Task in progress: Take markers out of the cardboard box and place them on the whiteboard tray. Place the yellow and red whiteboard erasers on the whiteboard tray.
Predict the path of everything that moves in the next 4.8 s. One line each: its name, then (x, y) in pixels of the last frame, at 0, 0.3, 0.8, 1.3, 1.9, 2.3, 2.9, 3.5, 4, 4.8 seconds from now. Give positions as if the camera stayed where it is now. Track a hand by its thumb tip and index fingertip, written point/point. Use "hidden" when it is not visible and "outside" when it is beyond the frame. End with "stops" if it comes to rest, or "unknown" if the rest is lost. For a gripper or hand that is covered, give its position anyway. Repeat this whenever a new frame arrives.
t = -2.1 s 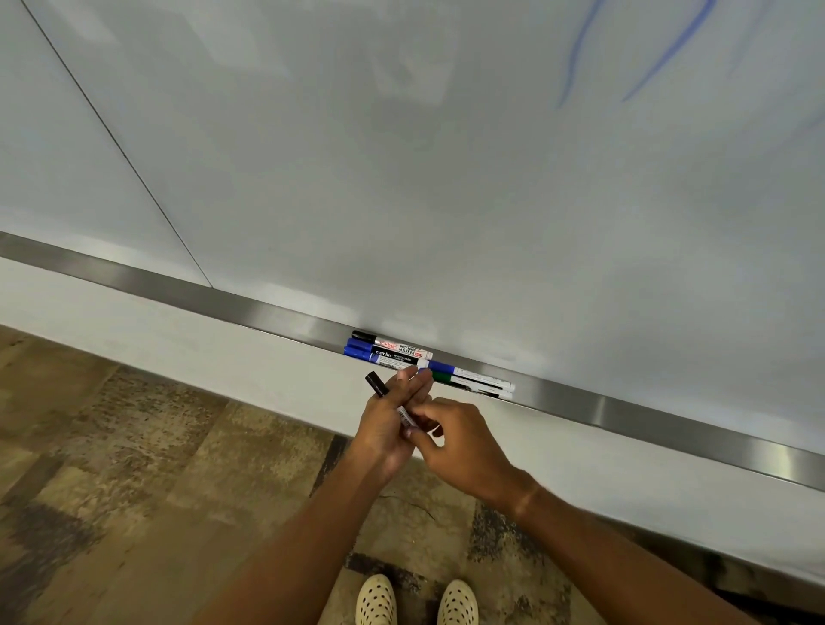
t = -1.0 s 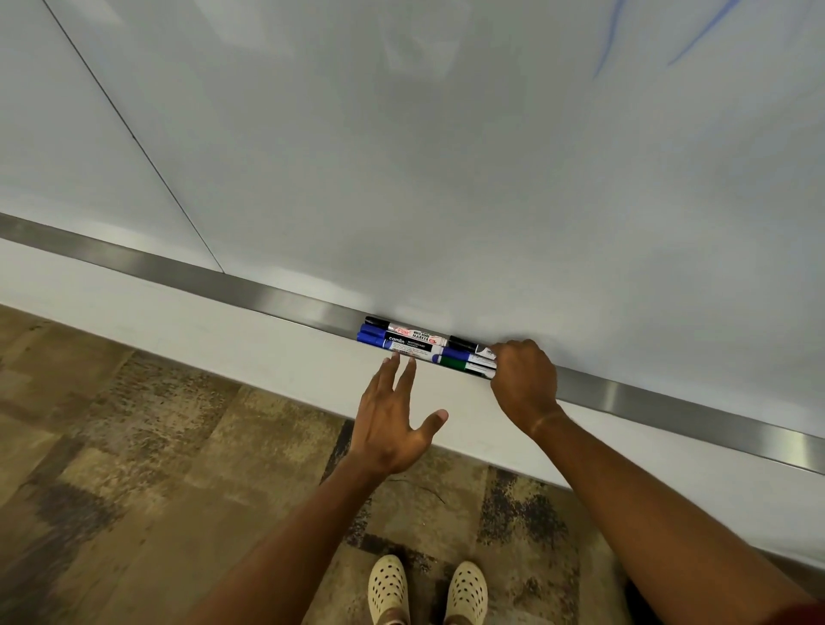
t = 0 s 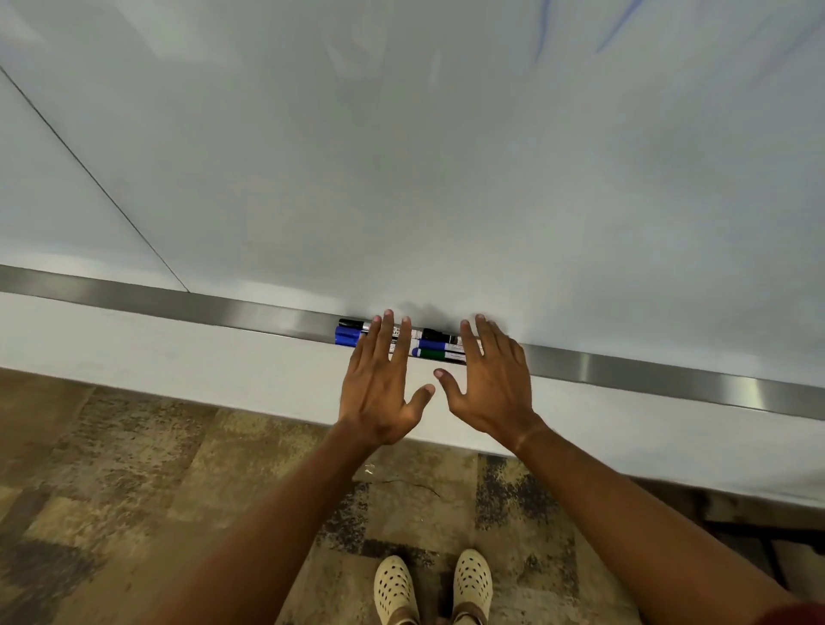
left hand: (433, 381)/(403, 320) (460, 390)/(437, 322) (602, 460)/(594, 370) outside outside outside outside outside outside outside
right hand: (439, 367)/(467, 325) (459, 383)/(504, 328) (610, 446)/(692, 400) outside outside outside outside outside outside outside

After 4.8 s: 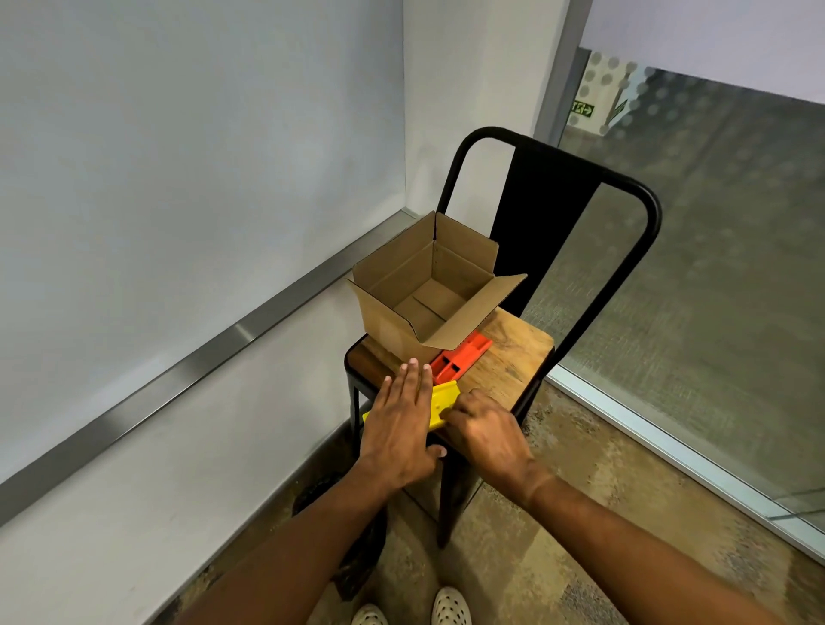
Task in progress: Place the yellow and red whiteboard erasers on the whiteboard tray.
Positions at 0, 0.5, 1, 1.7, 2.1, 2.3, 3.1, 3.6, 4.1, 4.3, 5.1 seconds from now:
yellow whiteboard eraser: (419, 407) (402, 412) (393, 417) (394, 418) (392, 423) (391, 428) (314, 483) outside outside outside outside
red whiteboard eraser: (460, 358) (460, 358) (460, 358) (456, 367) (458, 373) (462, 376) (405, 408) (234, 504) outside outside outside
left hand: (450, 442)/(428, 358) (415, 433)/(416, 379) (414, 432)/(402, 377) (416, 433)/(401, 378) (413, 456)/(397, 396) (409, 475)/(394, 410) (333, 533)/(314, 460) outside/(117, 618) outside outside outside
right hand: (448, 441)/(446, 425) (438, 435)/(432, 423) (470, 389)/(465, 348) (463, 390)/(456, 357) (452, 398)/(450, 361) (454, 404)/(451, 368) (395, 438)/(388, 391) (217, 557)/(202, 495) outside outside outside

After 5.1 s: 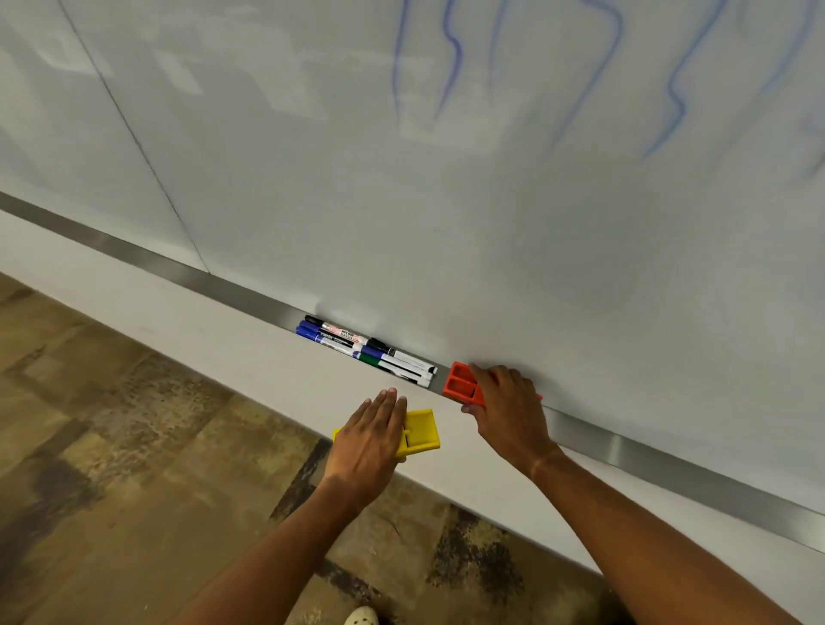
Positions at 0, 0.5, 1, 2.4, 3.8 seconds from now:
yellow whiteboard eraser: (389, 436) (377, 403) (376, 401) (492, 430) (565, 422)
red whiteboard eraser: (491, 393) (475, 388) stops
left hand: (404, 456)/(400, 394) (389, 427)/(392, 369) (385, 427)/(393, 368) (486, 454)/(512, 370) (496, 445)/(481, 364)
right hand: (465, 415)/(475, 374) (449, 409)/(459, 371) (448, 407)/(461, 373) (478, 439)/(490, 397) (558, 454)/(576, 416)

